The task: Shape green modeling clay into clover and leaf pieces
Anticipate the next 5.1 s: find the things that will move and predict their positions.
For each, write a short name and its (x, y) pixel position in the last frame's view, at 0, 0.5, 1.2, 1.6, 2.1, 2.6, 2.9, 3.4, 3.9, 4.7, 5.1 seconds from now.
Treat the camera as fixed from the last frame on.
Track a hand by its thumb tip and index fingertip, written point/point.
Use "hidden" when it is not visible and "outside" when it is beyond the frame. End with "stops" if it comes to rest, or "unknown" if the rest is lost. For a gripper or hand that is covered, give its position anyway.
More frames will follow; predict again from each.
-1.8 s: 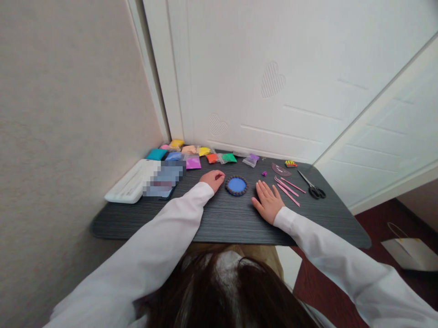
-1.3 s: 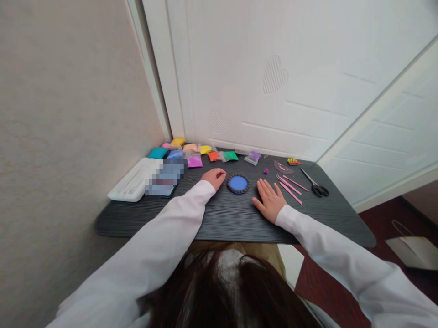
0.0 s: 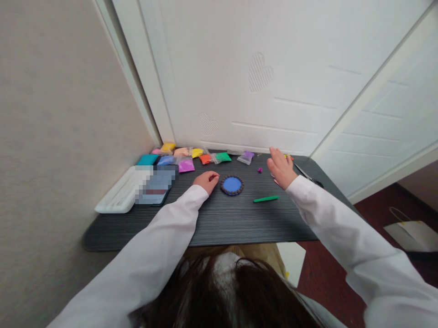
right hand: (268, 163)/(269, 151) (254, 197)/(253, 182) (252, 193)/(252, 178) (250, 189)/(251, 175) (252, 197)/(250, 183) (254, 205)/(251, 190) (250, 191)/(248, 179) (253, 203)/(250, 187) (252, 205)/(250, 188) (293, 184)/(294, 178) (288, 190)/(287, 191)

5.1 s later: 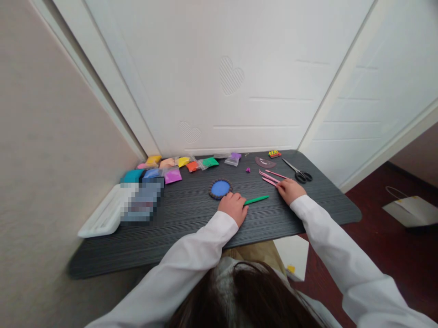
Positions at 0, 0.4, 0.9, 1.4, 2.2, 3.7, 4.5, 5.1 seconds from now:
green clay strip: (255, 200) (248, 203) (246, 205) (246, 205) (247, 204) (254, 207) stops
pink plastic clay knife: (274, 184) (271, 191) (249, 213) (248, 213) (249, 214) (266, 206) (266, 206) (258, 211)
left hand: (248, 206)/(247, 203) (242, 211)/(240, 209) (241, 213)/(238, 212) (235, 212)/(237, 206) (241, 215)/(240, 212) (245, 205)/(245, 204) (242, 206)/(243, 205) (245, 210)/(243, 207)
right hand: (277, 186)/(276, 187) (276, 194)/(275, 192) (255, 217)/(251, 212) (254, 218)/(251, 213) (253, 218)/(251, 214) (270, 212)/(268, 207) (270, 211)/(269, 207) (262, 219)/(259, 212)

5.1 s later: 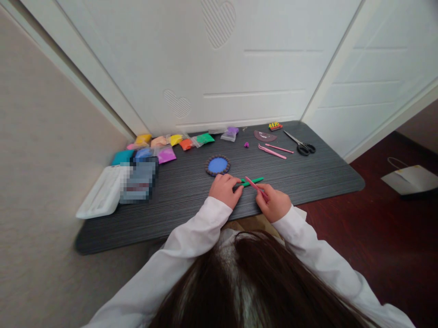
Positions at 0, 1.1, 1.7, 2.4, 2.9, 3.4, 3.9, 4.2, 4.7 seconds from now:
green clay strip: (253, 181) (254, 179) (253, 184) (261, 185) stops
pink plastic clay knife: (255, 186) (251, 187) (251, 188) (271, 181) (262, 191) (261, 193) (257, 188) (257, 187) (269, 171)
small green clay piece: hidden hidden hidden hidden hidden hidden (251, 192) (236, 191) (224, 190)
left hand: (242, 186)/(241, 183) (247, 185)/(246, 184) (245, 186)/(243, 186) (253, 187)/(255, 184) (255, 192)/(254, 190) (255, 192)/(254, 190) (253, 192)/(252, 191) (237, 193)/(237, 191) (224, 194)/(226, 188)
right hand: (259, 194)/(257, 186) (255, 193)/(255, 190) (255, 194)/(254, 189) (275, 188)/(272, 182) (268, 199)/(265, 193) (264, 197)/(262, 191) (262, 195)/(260, 190) (264, 195)/(260, 187) (267, 179)/(265, 171)

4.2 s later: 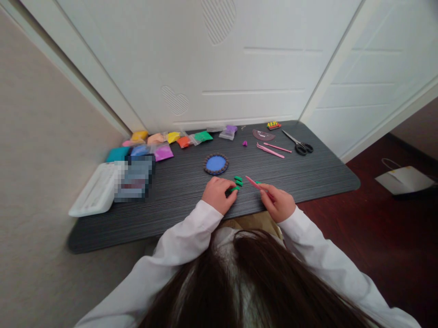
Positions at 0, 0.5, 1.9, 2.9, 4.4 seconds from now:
pink plastic clay knife: (255, 185) (268, 169) (268, 172) stops
small green clay piece: (234, 189) (222, 188) (217, 188) (217, 188) (196, 176)
small green clay piece: (239, 183) (239, 183) (238, 183) (214, 189) (214, 189)
left hand: (236, 191)/(235, 189) (223, 192)/(224, 186) (215, 190)/(216, 185) (218, 191)/(221, 186) (191, 172)/(195, 174)
right hand: (263, 193)/(258, 185) (266, 177)/(264, 169) (239, 177)/(239, 177) (242, 184)/(236, 180) (240, 184)/(238, 181)

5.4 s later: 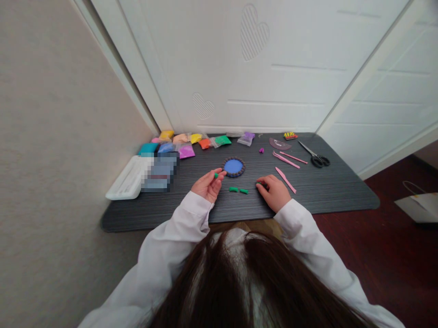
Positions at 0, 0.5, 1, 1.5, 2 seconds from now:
small green clay piece: (216, 176) (214, 175) (216, 172) (221, 172) (227, 172)
left hand: (213, 173)/(219, 170) (211, 169)/(216, 170) (214, 169)/(218, 172) (228, 171)/(223, 170) (230, 164)/(231, 163)
right hand: (259, 185)/(257, 183) (259, 186)/(257, 183) (262, 183)/(258, 181) (276, 160)/(276, 153) (271, 138)/(270, 127)

